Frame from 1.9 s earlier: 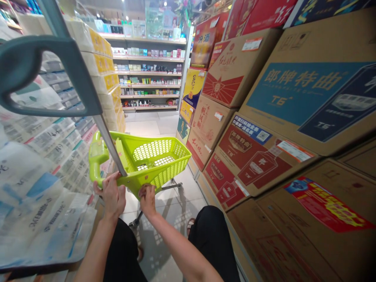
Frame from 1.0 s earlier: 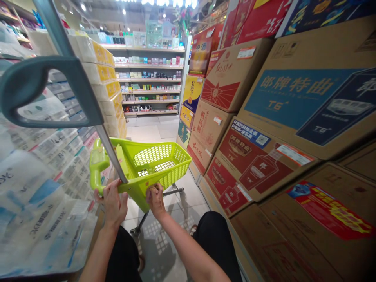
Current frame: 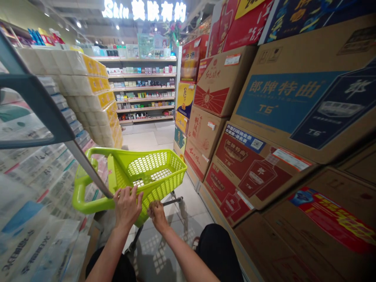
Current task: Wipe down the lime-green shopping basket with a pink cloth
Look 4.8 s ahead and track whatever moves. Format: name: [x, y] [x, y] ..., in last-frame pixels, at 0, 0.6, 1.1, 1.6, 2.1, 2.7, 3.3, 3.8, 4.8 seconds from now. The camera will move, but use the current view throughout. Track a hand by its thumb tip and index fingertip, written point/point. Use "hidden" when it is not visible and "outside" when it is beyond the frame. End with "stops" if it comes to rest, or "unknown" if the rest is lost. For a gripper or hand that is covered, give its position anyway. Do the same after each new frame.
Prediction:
pink cloth: [152, 208] [150, 203] [154, 203] [156, 199] [161, 197] [166, 190] [171, 187] [174, 185] [178, 182]
right hand: [152, 206]/[147, 206] [151, 205]/[149, 200] [156, 204]/[152, 199] [159, 201]/[156, 195] [166, 197]/[163, 192] [170, 190]/[168, 185] [173, 188]/[172, 184] [176, 186]/[174, 181] [179, 187]/[178, 182]

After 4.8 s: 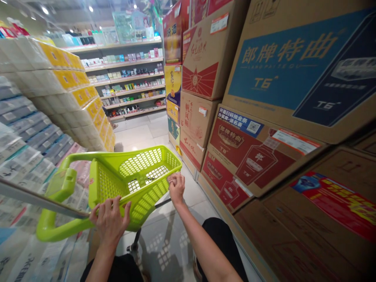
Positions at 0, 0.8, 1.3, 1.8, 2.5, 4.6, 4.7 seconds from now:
lime-green shopping basket cart: [123, 180] [124, 181] [124, 180] [124, 181] [123, 185] [124, 201] [125, 201]
pink cloth: [172, 179] [176, 181] [180, 176] [185, 172] [174, 178] [164, 189] [155, 194]
left hand: [128, 204]/[121, 198] [128, 204]/[121, 198] [129, 203]/[120, 198] [128, 204]/[120, 199] [131, 203]/[123, 200] [102, 228]/[99, 234] [103, 228]/[101, 234]
right hand: [174, 184]/[171, 179] [178, 184]/[175, 178] [181, 180]/[180, 173] [185, 175]/[185, 171] [175, 181]/[175, 174] [161, 191]/[163, 186] [152, 199]/[154, 192]

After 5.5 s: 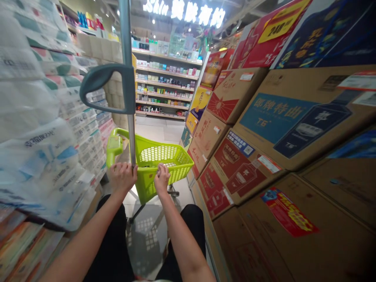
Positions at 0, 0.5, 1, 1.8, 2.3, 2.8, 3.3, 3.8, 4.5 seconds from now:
lime-green shopping basket cart: [150, 163] [150, 157] [152, 154] [156, 149] [153, 150] [153, 150] [149, 150] [144, 150] [145, 149]
pink cloth: [160, 168] hidden hidden [164, 165] [166, 170] [168, 175] [176, 161] [172, 153] [174, 165]
left hand: [137, 167]/[133, 171] [138, 167]/[134, 169] [129, 173]/[131, 164] [148, 169]/[148, 165] [149, 171]/[147, 169] [159, 175]/[155, 174] [158, 174]/[157, 174] [159, 174]/[159, 172] [164, 177]/[162, 173]
right hand: [157, 174]/[154, 164] [151, 175]/[147, 164] [160, 171]/[155, 162] [161, 173]/[159, 160] unknown

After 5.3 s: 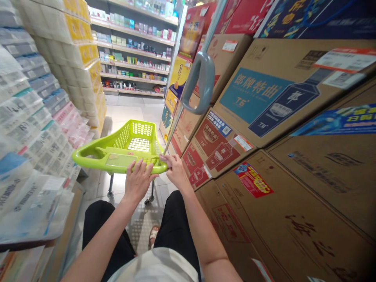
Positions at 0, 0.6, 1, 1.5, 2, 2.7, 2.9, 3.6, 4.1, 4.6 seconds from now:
lime-green shopping basket cart: [128, 150] [125, 152] [121, 154] [114, 153] [111, 154] [113, 154] [113, 152] stops
pink cloth: [166, 160] [168, 159] [162, 160] [154, 184] [157, 180] [153, 180] [154, 181] [163, 184] [155, 192] [149, 195]
left hand: [155, 176]/[153, 166] [158, 174]/[154, 163] [154, 176]/[154, 160] [148, 180]/[152, 168] [148, 183]/[152, 169] [150, 181]/[152, 169] [150, 179]/[152, 164] [157, 189]/[158, 181] [152, 189]/[151, 187] [146, 193]/[140, 181]
right hand: [171, 172]/[160, 160] [171, 173]/[162, 158] [164, 175]/[158, 160] [149, 162]/[151, 161] [140, 138]/[138, 143] [142, 177]/[142, 154] [153, 188]/[149, 171] [164, 185]/[171, 169] [164, 191]/[165, 175] [162, 201]/[156, 187]

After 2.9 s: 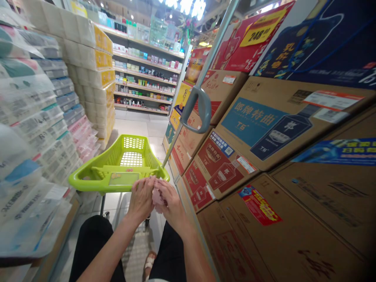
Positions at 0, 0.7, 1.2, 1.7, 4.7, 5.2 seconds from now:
pink cloth: [159, 196] [168, 200] [160, 207] [153, 210] [167, 164] [166, 167]
left hand: [154, 194]/[156, 179] [162, 204]/[162, 196] [157, 204]/[156, 202] [152, 208]/[145, 195] [153, 172]/[141, 171] [152, 171]/[141, 170]
right hand: [157, 203]/[155, 185] [169, 201]/[175, 184] [169, 207]/[169, 190] [166, 218]/[161, 202] [164, 162]/[167, 159] unknown

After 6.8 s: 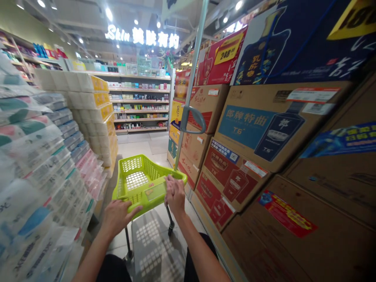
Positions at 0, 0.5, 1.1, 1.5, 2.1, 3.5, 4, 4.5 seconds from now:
lime-green shopping basket cart: [141, 183] [144, 179] [145, 180] [146, 182] [146, 184] [139, 196] stops
pink cloth: [170, 188] [160, 187] [164, 188] [175, 190] hidden [175, 183] [177, 180] [180, 207]
left hand: [137, 207]/[130, 211] [148, 205]/[139, 210] [149, 204]/[143, 213] [152, 205]/[147, 215] [157, 208]/[152, 216] [169, 230]/[158, 215] [169, 223]/[160, 215] [171, 219]/[162, 212]
right hand: [170, 187]/[167, 179] [162, 185]/[158, 179] [163, 191]/[158, 184] [175, 188]/[180, 177] unknown

